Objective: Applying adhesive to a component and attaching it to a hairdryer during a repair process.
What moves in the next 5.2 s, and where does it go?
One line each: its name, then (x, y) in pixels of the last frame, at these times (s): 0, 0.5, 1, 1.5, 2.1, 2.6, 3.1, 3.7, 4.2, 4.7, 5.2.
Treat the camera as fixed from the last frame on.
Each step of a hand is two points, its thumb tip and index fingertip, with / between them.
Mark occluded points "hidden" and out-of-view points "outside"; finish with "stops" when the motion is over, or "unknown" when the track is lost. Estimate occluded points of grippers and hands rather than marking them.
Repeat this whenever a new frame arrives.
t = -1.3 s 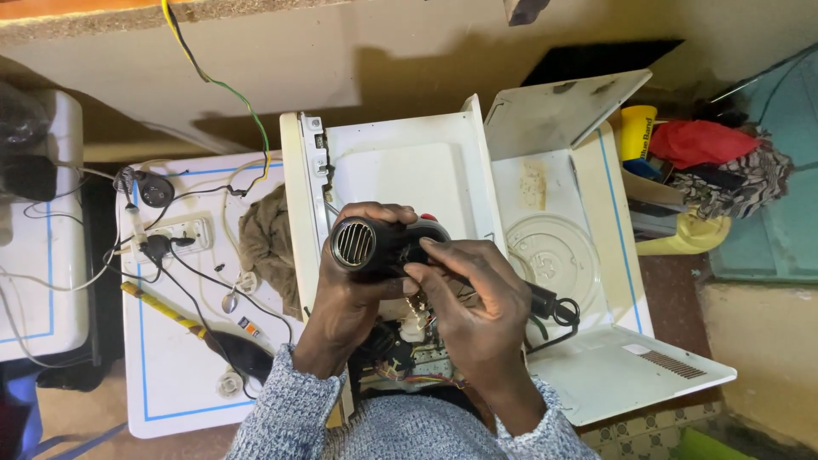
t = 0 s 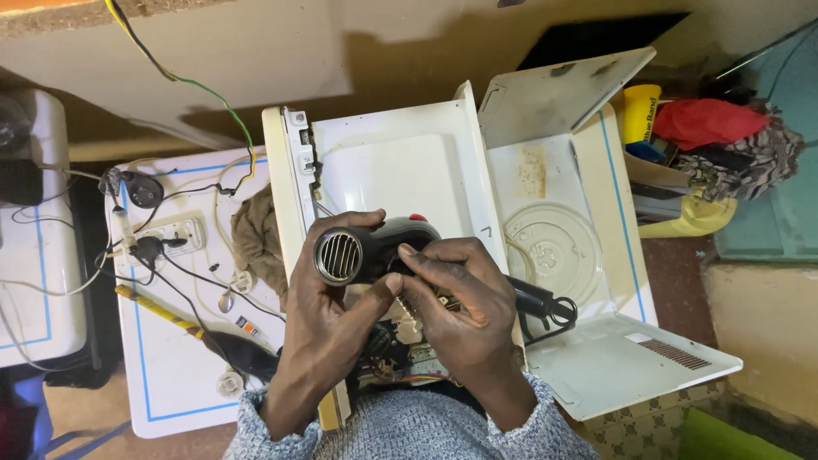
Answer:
black hair dryer: (386, 252) (372, 269) (367, 263) (389, 239) (456, 252) (466, 240) (458, 250) (461, 250) (463, 250) (471, 259) (461, 251)
left hand: (398, 274)/(376, 222) (379, 296)/(360, 248) (385, 297)/(348, 236) (397, 250)/(354, 178) (483, 212)/(465, 119) (494, 249)/(468, 144) (479, 207)/(460, 147) (478, 215)/(457, 140) (484, 219)/(457, 146) (490, 221)/(469, 160) (456, 220)/(448, 161)
right hand: (401, 279)/(407, 248) (383, 302)/(398, 276) (383, 293)/(389, 273) (427, 271)/(449, 196) (489, 209)/(467, 181) (498, 208)/(484, 180) (479, 206)/(474, 182) (486, 201)/(472, 172) (484, 207)/(472, 178) (485, 213)/(484, 182) (511, 190)/(476, 175)

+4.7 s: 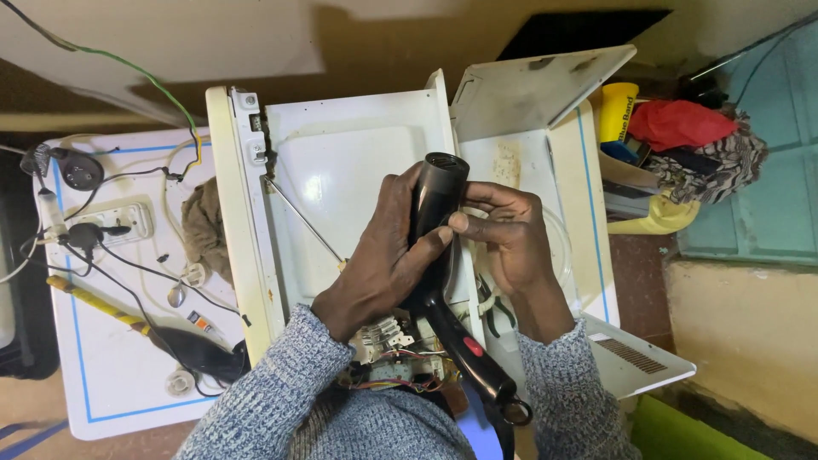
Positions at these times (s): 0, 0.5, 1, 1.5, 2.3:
black hair dryer: (429, 268) (418, 262) (414, 264) (412, 255) (395, 266)
left hand: (449, 231)/(431, 161) (413, 228)/(408, 161) (394, 233)/(388, 172) (415, 222)/(389, 158) (404, 223)/(381, 175)
right hand: (448, 218)/(448, 184) (473, 198)/(438, 177) (435, 233)/(427, 186) (437, 225)/(432, 187) (514, 284)/(501, 272)

